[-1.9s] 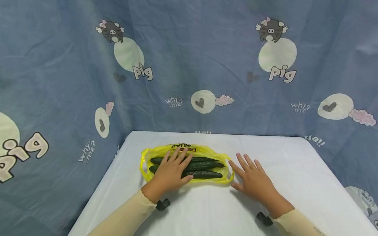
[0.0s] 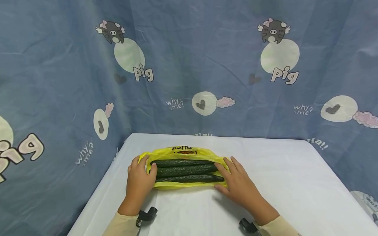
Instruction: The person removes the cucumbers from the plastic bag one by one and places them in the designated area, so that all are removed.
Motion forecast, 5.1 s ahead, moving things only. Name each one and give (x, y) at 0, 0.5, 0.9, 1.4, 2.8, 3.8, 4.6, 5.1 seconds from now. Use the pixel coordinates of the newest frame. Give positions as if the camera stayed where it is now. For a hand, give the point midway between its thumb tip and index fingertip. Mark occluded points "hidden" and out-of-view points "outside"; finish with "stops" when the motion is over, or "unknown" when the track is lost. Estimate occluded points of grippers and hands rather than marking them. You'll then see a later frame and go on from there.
left hand: (147, 159) (143, 160) (142, 162) (145, 164) (148, 165) stops
right hand: (209, 174) (202, 168) (195, 168) (184, 172) (174, 170) (176, 173) stops

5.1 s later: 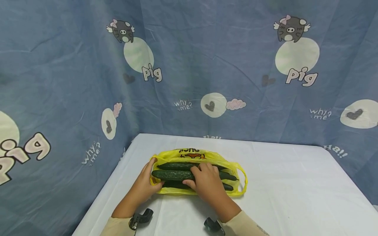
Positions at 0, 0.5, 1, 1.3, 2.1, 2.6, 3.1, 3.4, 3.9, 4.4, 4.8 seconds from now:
dark green cucumber: (193, 175) (193, 174) (197, 169) (204, 168) (232, 163) (249, 165) (262, 164) (272, 165) (278, 167) (282, 170) (284, 172)
right hand: (182, 179) (182, 177) (187, 173) (196, 171) (222, 165) (236, 165) (248, 164) (257, 164) (262, 165) (265, 168) (267, 169)

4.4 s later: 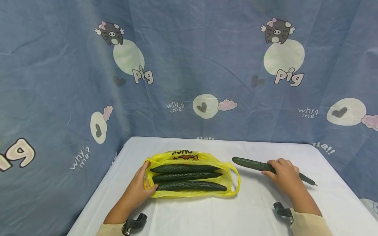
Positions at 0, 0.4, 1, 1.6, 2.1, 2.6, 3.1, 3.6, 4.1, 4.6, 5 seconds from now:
dark green cucumber: (273, 168) (275, 170) (280, 171) (281, 175) stops
right hand: (257, 167) (259, 168) (264, 170) (265, 174) (265, 175) (264, 177) (259, 170) (248, 161) (225, 168) (211, 171) (201, 173)

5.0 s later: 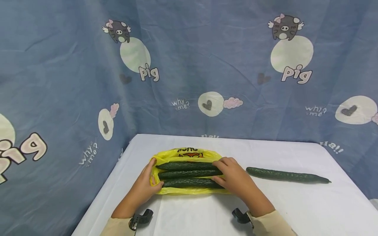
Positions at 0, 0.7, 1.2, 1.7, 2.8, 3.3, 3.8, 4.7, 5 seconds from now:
dark green cucumber: (196, 183) (196, 183) (196, 183) (195, 182) (196, 183) (197, 183) (199, 180) (201, 175) (201, 174)
right hand: (206, 171) (191, 176) (182, 178) (177, 179) (178, 183) (179, 183) (182, 180) (186, 175) (186, 175)

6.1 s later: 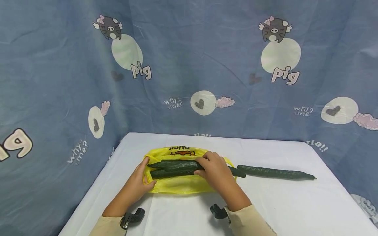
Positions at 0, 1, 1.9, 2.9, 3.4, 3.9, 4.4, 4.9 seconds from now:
dark green cucumber: (205, 167) (228, 171) (242, 171) (261, 174) (268, 175) (274, 177) (277, 178) (277, 179)
right hand: (190, 167) (210, 170) (224, 170) (241, 172) (248, 173) (253, 175) (255, 176) (257, 176)

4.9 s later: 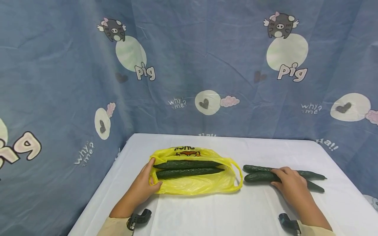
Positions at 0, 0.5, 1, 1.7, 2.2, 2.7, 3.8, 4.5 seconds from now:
right hand: (264, 176) (264, 178) (260, 175) (254, 169) (237, 168) (216, 172) (196, 169) (186, 166)

